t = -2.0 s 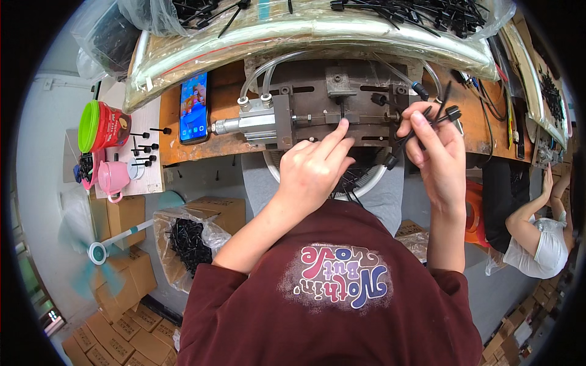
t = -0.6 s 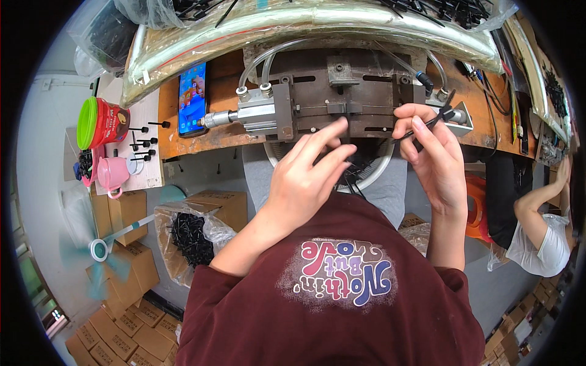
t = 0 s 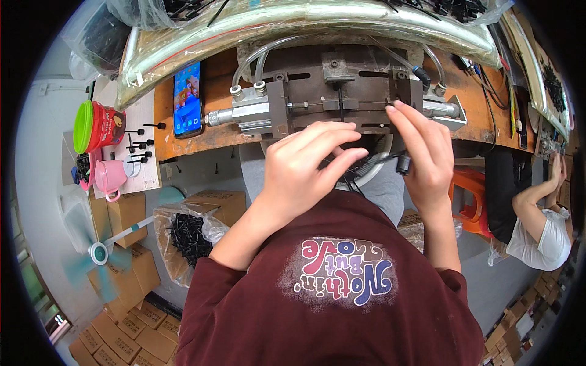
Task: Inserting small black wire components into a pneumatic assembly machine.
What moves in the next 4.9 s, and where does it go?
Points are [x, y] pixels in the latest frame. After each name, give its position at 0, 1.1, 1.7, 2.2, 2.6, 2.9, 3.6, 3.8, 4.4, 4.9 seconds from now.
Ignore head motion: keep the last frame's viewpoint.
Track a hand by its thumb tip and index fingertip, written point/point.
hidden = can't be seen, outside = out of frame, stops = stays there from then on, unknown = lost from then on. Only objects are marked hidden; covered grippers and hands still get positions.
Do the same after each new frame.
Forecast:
black wire component with cap: [368, 165] [340, 97] hidden hidden hidden hidden hidden hidden hidden hidden
black wire component with cap: hidden [433, 146] [334, 99] [341, 95] [341, 94] hidden hidden hidden hidden hidden
bunch of black wire components: hidden hidden outside outside outside [385, 2] [435, 96] [426, 120] [381, 141] [424, 134]
black wire component with cap: hidden hidden hidden hidden hidden hidden [340, 101] [340, 97] [340, 115] hidden
black wire component with cap: hidden hidden hidden hidden hidden hidden hidden hidden [368, 161] [340, 101]
left hand: [357, 165]/[353, 137] [342, 149]/[343, 133] [333, 153]/[338, 137] [342, 147]/[344, 133] [340, 147]/[343, 134] [348, 156]/[342, 117] [339, 155]/[342, 142] [342, 149]/[344, 135] [359, 171]/[366, 152] [342, 151]/[344, 135]
right hand: [403, 140]/[396, 109] [437, 130]/[411, 132] outside outside outside outside [415, 95]/[413, 82] [411, 114]/[411, 97] [377, 154]/[374, 131] [410, 133]/[411, 116]

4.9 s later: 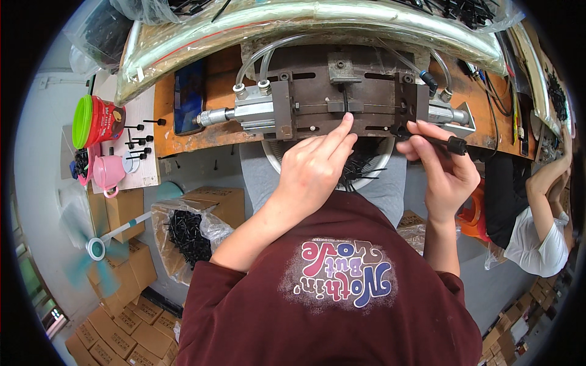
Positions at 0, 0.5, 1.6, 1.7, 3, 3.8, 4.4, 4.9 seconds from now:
black wire component with cap: hidden [366, 164] [328, 130] [327, 129] hidden hidden hidden hidden
black wire component with cap: hidden [419, 135] [347, 104] [347, 102] hidden hidden hidden hidden
black wire component with cap: hidden hidden hidden hidden hidden hidden outside [327, 43]
left hand: [345, 153]/[348, 137] [364, 177]/[369, 145] [331, 176]/[328, 153] [331, 178]/[327, 153] [166, 200]/[141, 190] [149, 161]/[145, 163] [167, 159]/[123, 160] [288, 115]/[269, 70]
right hand: [415, 138]/[418, 122] [405, 141]/[400, 138] [349, 157]/[351, 143] [349, 154]/[351, 141] unknown

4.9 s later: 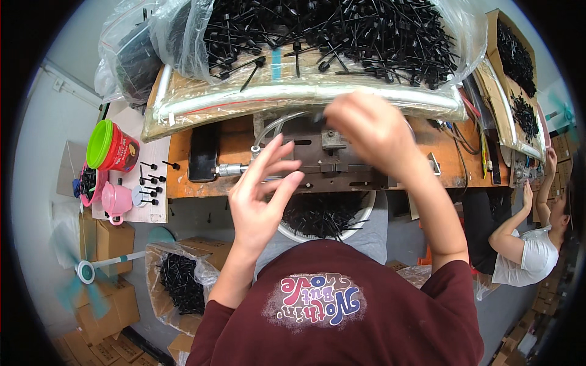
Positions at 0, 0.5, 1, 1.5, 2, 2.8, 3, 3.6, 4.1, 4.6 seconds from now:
black wire component with cap: [320, 117] [333, 164] [332, 159] [332, 159] hidden hidden hidden hidden hidden hidden
bunch of black wire components: hidden [379, 70] [343, 66] [390, 58] [376, 104] [392, 109] [406, 120] [401, 172] [389, 171] [401, 179]
black wire component with cap: hidden hidden hidden hidden hidden [334, 90] [340, 155] [334, 160] [335, 177] hidden
black wire component with cap: hidden hidden hidden hidden hidden hidden hidden hidden [348, 184] [335, 158]
left hand: [292, 173]/[280, 138] [330, 202]/[331, 186] [334, 200]/[335, 190] [333, 201]/[334, 191] [348, 172]/[348, 150] [341, 122]/[337, 97] [334, 190]/[340, 173] [327, 201]/[333, 190] [341, 219]/[344, 206] [333, 201]/[335, 189]
right hand: [337, 123]/[335, 113] [414, 70]/[401, 53] [355, 69]/[347, 53] [380, 45]/[382, 43] [365, 83]/[370, 89] [388, 83]/[375, 88] [404, 118]/[393, 113] [389, 176]/[392, 172] [378, 174]/[372, 171] [408, 171]/[402, 167]

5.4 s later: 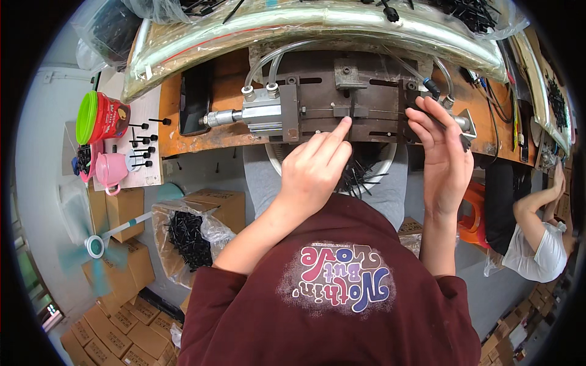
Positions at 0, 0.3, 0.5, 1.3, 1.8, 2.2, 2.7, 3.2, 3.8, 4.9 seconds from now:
black wire component with cap: [352, 107] [362, 101] [352, 102] [352, 117] [328, 185] [333, 172] [340, 178] hidden hidden hidden
black wire component with cap: [444, 130] [434, 127] [428, 128] [380, 122] [351, 95] [349, 106] hidden hidden hidden hidden
left hand: [338, 156]/[340, 149] [346, 152]/[345, 150] [341, 155]/[341, 153] [345, 172]/[351, 159] [324, 191]/[329, 182] [333, 177]/[335, 161] [336, 187]/[348, 181] unknown
right hand: [450, 125]/[429, 100] [463, 138]/[425, 105] [459, 138]/[417, 105] [374, 151]/[379, 138] [350, 142]/[353, 131] [349, 159]/[355, 147] [346, 144]/[335, 136] [386, 126]/[383, 111] [364, 150]/[362, 141] [395, 120]/[377, 131]

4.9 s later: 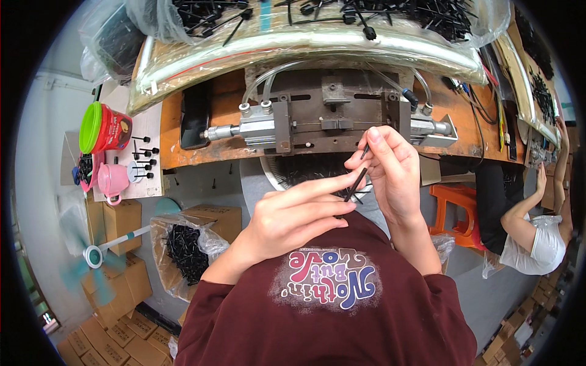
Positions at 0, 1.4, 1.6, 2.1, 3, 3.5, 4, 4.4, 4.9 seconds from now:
white round basket of black parts: [320, 174] [320, 174] [320, 174] [320, 174] [320, 174] [314, 177] [320, 173] [320, 166] [319, 154]
black wire component with cap: [356, 184] [349, 190] [350, 191] [338, 126] [322, 139] hidden hidden hidden hidden
left hand: [341, 225]/[347, 203] [338, 231]/[343, 211] [338, 226]/[342, 207] [340, 171]/[335, 157] [281, 181]/[279, 185] [258, 172]/[253, 162] [264, 173]/[259, 157] [261, 171]/[246, 155] [250, 162]/[236, 142]
right hand: [375, 132]/[361, 143] [361, 167]/[359, 158] [358, 167]/[356, 159] [353, 167]/[358, 142] [348, 189]/[337, 170] [318, 162]/[313, 146] [342, 170]/[341, 157] [325, 218]/[325, 214] [318, 219]/[320, 213]

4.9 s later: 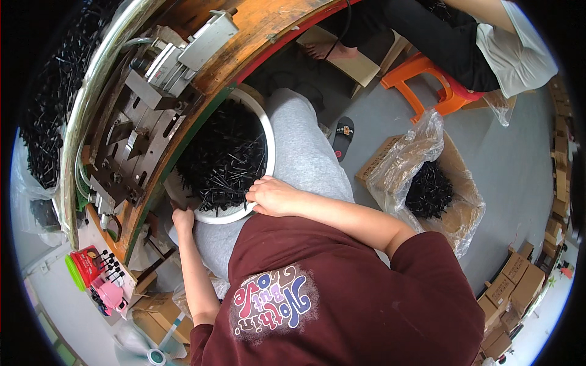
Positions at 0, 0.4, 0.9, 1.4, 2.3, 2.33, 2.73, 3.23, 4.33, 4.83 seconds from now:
white round basket of black parts: [220, 154] [223, 156] [220, 156] [223, 159] [218, 177] stops
black wire component with cap: [77, 84] [77, 84] [77, 84] [77, 84] [77, 84] [77, 84] [69, 104] [131, 142] hidden hidden
bunch of black wire components: hidden hidden hidden hidden hidden hidden hidden hidden [93, 55] [68, 51]
left hand: [189, 206]/[169, 200] [188, 205]/[169, 199] [190, 210]/[170, 206] [196, 207]/[182, 206] [207, 207]/[183, 206] [208, 208]/[182, 208] [117, 208]/[101, 204] [79, 86]/[79, 93] [163, 183]/[145, 173] [169, 169]/[156, 162]
right hand: [256, 210]/[254, 203] [256, 209]/[255, 202] [255, 209]/[253, 202] [260, 209]/[257, 201] [89, 84]/[79, 72] [90, 81]/[81, 69] [87, 107]/[83, 95] [172, 163]/[159, 159] [99, 43]/[89, 50] [64, 74]/[71, 65]

